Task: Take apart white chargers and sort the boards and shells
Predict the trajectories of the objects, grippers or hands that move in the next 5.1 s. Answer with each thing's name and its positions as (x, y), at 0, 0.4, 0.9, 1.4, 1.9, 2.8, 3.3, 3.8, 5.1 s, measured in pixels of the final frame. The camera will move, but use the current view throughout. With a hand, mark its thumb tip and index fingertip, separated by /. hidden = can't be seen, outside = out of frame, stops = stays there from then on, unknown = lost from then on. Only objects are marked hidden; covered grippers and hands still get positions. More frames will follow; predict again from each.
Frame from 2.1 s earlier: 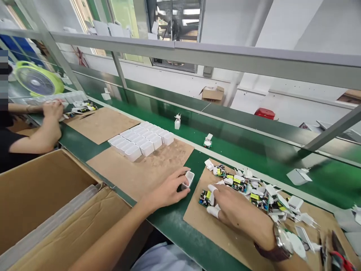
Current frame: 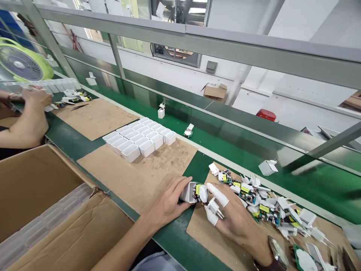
white charger shell: (189, 193) (191, 196) (192, 196) (191, 197) (190, 197) (190, 191) (178, 197) (174, 193) (188, 190)
circuit board with white plug: (201, 193) (201, 195) (201, 195) (200, 195) (195, 196) (194, 185) (180, 193) (173, 188) (189, 182)
left hand: (190, 198)/(193, 178) (189, 198)/(194, 182) (190, 198)/(194, 184) (189, 199)/(194, 184) (192, 203)/(196, 185) (190, 201)/(182, 168) (184, 195)/(184, 173) (180, 192)/(182, 173) (198, 204)/(194, 179)
right hand: (214, 206)/(208, 186) (210, 206)/(202, 188) (209, 206)/(201, 186) (208, 206)/(200, 183) (222, 180)/(223, 166) (198, 199)/(190, 188) (198, 200)/(191, 186) (197, 198)/(190, 189) (201, 191)/(195, 189)

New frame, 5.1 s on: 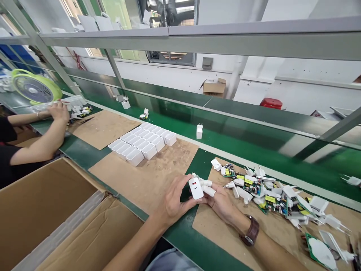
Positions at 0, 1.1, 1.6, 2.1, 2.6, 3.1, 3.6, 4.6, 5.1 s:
white charger shell: (196, 188) (193, 134) (192, 130) stops
circuit board with white plug: (196, 180) (195, 129) (193, 124) stops
white charger shell: (171, 139) (171, 139) (171, 139) (188, 152) (188, 180) (188, 182) (189, 184) (188, 188) (188, 189)
circuit board with white plug: (226, 171) (226, 171) (226, 171) (226, 171) (222, 167) (199, 200) (199, 201) (192, 188) (192, 188)
left hand: (200, 200)/(193, 176) (211, 136)/(208, 133) (194, 137)/(193, 129) (187, 153)/(182, 156) (193, 187)/(190, 186) (193, 188)/(193, 177) (191, 194)/(189, 171) (189, 195)/(189, 175) (187, 194)/(189, 175)
right hand: (202, 187)/(197, 186) (196, 182)/(193, 187) (196, 185)/(193, 190) (204, 189)/(197, 184) (229, 171)/(223, 166) (216, 189)/(208, 186) (212, 206)/(203, 194) (211, 198)/(198, 183) (209, 199)/(198, 184)

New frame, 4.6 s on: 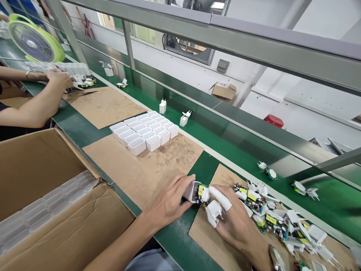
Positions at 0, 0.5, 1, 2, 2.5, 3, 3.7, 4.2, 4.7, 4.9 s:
white charger shell: (191, 191) (191, 192) (192, 192) (197, 190) (197, 191) (196, 192) (199, 194) (192, 199) (196, 189) (195, 188)
circuit board with white plug: (202, 193) (201, 194) (202, 192) (204, 191) (204, 193) (203, 193) (191, 189) (189, 190) (192, 186) (189, 185)
left hand: (190, 198)/(196, 177) (189, 196)/(197, 178) (190, 197)/(197, 178) (192, 198)/(197, 178) (191, 198)/(197, 180) (191, 198)/(198, 181) (188, 196)/(188, 171) (189, 194)/(184, 163) (195, 207)/(185, 167) (187, 192)/(186, 168)
right hand: (217, 208)/(209, 190) (214, 208)/(207, 190) (214, 208)/(208, 189) (217, 210)/(210, 185) (217, 211)/(211, 186) (215, 211)/(209, 188) (205, 208)/(200, 192) (197, 204)/(189, 193) (201, 201)/(192, 190) (200, 199)/(194, 186)

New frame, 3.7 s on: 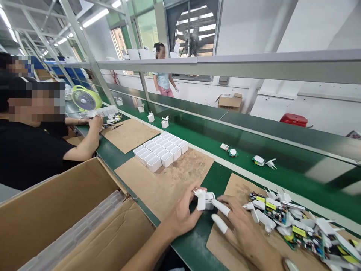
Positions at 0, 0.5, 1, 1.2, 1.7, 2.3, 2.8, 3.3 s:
white charger shell: (208, 200) (203, 204) (204, 198) (201, 198) (202, 196) (201, 197) (214, 197) (215, 197)
circuit board with white plug: (203, 197) (201, 198) (204, 195) (200, 194) (201, 192) (198, 193) (216, 185) (219, 187)
left hand: (201, 205)/(199, 180) (202, 202)/(195, 174) (209, 215)/(196, 177) (200, 200)/(195, 177) (199, 196)/(197, 177) (195, 194)/(193, 177) (214, 207)/(208, 181) (217, 203)/(214, 179)
right hand: (219, 216)/(212, 200) (211, 213)/(202, 201) (215, 210)/(204, 198) (213, 208)/(206, 194) (213, 207)/(206, 198) (210, 207)/(204, 199) (222, 196)/(213, 192) (224, 198)/(215, 193)

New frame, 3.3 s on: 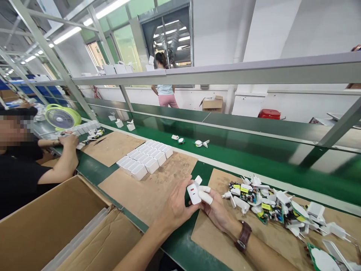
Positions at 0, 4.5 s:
white charger shell: (194, 193) (171, 140)
circuit board with white plug: (197, 184) (172, 134)
left hand: (197, 199)/(192, 177) (206, 196)/(207, 177)
right hand: (200, 191)/(194, 190) (190, 224)/(181, 220)

